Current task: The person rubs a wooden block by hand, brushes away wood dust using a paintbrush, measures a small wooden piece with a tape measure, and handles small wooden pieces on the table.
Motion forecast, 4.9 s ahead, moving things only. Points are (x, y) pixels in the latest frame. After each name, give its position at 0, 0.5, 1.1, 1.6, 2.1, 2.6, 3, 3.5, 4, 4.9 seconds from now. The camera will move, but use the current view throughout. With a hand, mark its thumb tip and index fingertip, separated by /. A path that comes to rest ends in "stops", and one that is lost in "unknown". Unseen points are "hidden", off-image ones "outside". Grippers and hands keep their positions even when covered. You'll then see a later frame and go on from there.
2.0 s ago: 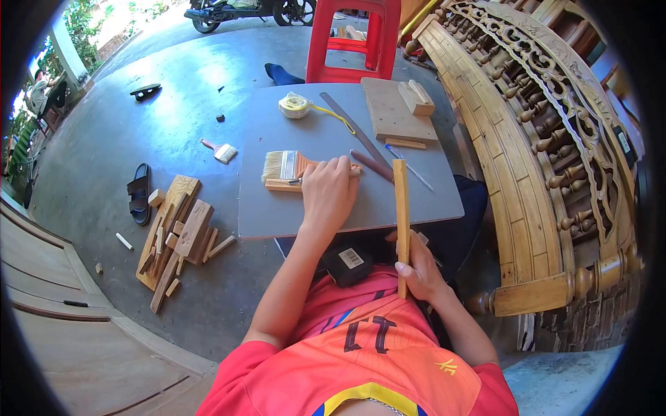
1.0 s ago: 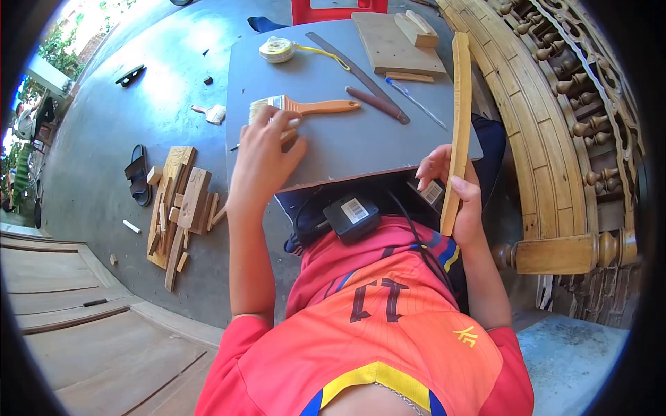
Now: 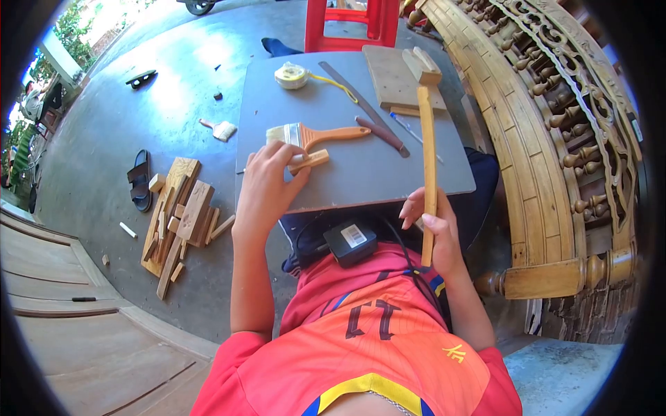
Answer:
long wooden slat: (430, 175) (454, 175) (461, 176) (461, 171) (464, 167) (503, 167) (466, 159) (467, 178) (384, 193) (403, 178)
small chisel with round handle: (273, 164) (292, 155) (355, 156) (357, 150) (351, 145) (348, 144) (346, 143) (343, 144) (335, 145) (324, 146)
short wooden block: (308, 161) (309, 161) (313, 161) (311, 161) (311, 160) (308, 161) (306, 161) (304, 160) (297, 159) (287, 159)
left hand: (306, 170)/(301, 157) (323, 156)/(318, 142) (373, 163)/(374, 151) (376, 153)/(373, 145) (372, 148)/(369, 138) (367, 141)/(365, 131) (367, 141)/(364, 132) (363, 143)/(361, 135) (357, 142)/(352, 136) (347, 143)/(341, 140)
right hand: (425, 217)/(412, 197) (435, 221)/(425, 189) (438, 212)/(440, 183) (441, 207)/(440, 175) (445, 203)/(445, 172) (491, 178)/(484, 150) (456, 180)/(448, 158) (459, 183)/(442, 165) (383, 215)/(368, 213) (407, 199)/(385, 188)

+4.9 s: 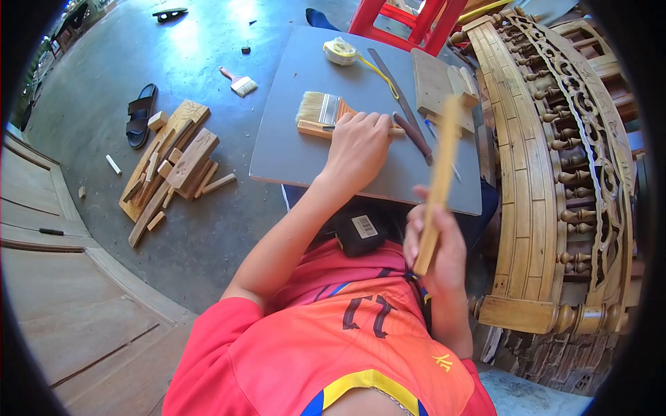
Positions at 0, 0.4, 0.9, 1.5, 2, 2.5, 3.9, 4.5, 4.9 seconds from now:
long wooden slat: (440, 185) (419, 187) (455, 193) (438, 193) (434, 195) (433, 192) (431, 187) (483, 174) (484, 183)
small chisel with round handle: (363, 130) (360, 128) (356, 127) (356, 127) (379, 145) (380, 138) (384, 126) (382, 124) (375, 123)
left hand: (388, 134)/(383, 130) (382, 133)/(379, 130) (380, 131)/(379, 129) (379, 131)/(378, 128) (401, 163)/(402, 150) (400, 148)/(402, 139) (404, 130)/(393, 126) (401, 127)/(389, 125) (398, 127)/(386, 125)
right hand: (440, 206)/(418, 189) (420, 208)/(396, 195) (448, 207)/(429, 192) (429, 206)/(409, 191) (428, 212)/(408, 194) (423, 213)/(410, 192) (431, 225)/(436, 197) (462, 204)/(467, 180) (469, 205)/(466, 181)

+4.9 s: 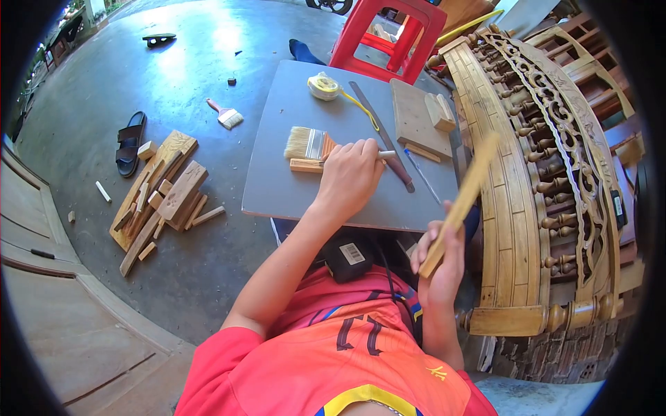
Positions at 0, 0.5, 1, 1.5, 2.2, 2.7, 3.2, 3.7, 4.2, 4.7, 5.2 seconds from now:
long wooden slat: (461, 205) (463, 216) (428, 210) (477, 200) (399, 197) (434, 188) (392, 195) (387, 199) (420, 187) (421, 187) (395, 183)
small chisel with round handle: (358, 157) (355, 158) (353, 158) (350, 156) (346, 153) (343, 154) (336, 155) (332, 155) (347, 159) (351, 161) (357, 168)
short wooden block: (312, 166) (310, 166) (308, 166) (305, 166) (304, 166) (301, 166) (296, 166) (293, 165) (302, 165) stops
left hand: (379, 160)/(369, 159) (378, 161)/(368, 159) (376, 160)/(366, 158) (370, 154)/(362, 153) (367, 151)/(360, 151) (361, 152)/(355, 153) (356, 152)/(351, 152) (349, 152)/(345, 150) (373, 159)/(365, 155) (377, 166)/(370, 157) (379, 180)/(376, 168)
right hand: (448, 227)/(445, 205) (448, 222)/(438, 204) (419, 224)/(404, 207) (472, 212)/(460, 191) (403, 221)/(387, 208) (432, 206)/(416, 191) (398, 215)/(381, 211) (389, 221)/(374, 214) (422, 207)/(402, 196) (419, 209)/(403, 195) (393, 223)/(401, 206)

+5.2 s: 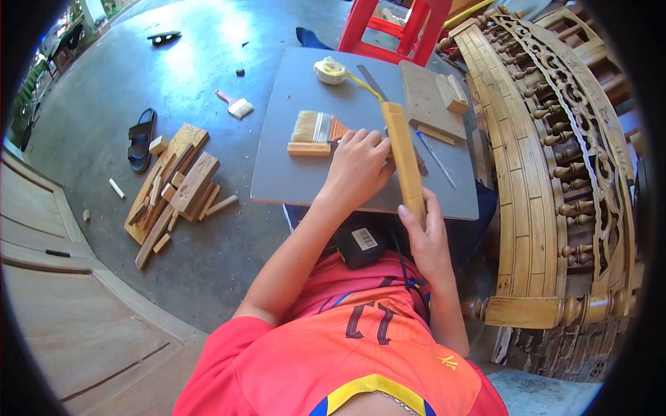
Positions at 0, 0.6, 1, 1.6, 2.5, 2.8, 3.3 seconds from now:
long wooden slat: (407, 166) (409, 167) (422, 165) (418, 149) (422, 158) stops
left hand: (389, 163)/(386, 150) (386, 160)/(389, 148) (383, 158)/(396, 135) (388, 159)/(399, 140) (393, 158)/(399, 144) stops
right hand: (405, 207)/(413, 190) (409, 210)/(421, 191) (427, 203)/(440, 181) (436, 178)/(449, 154) (427, 271)/(448, 253) (426, 269)/(447, 251) (432, 255)/(444, 252)

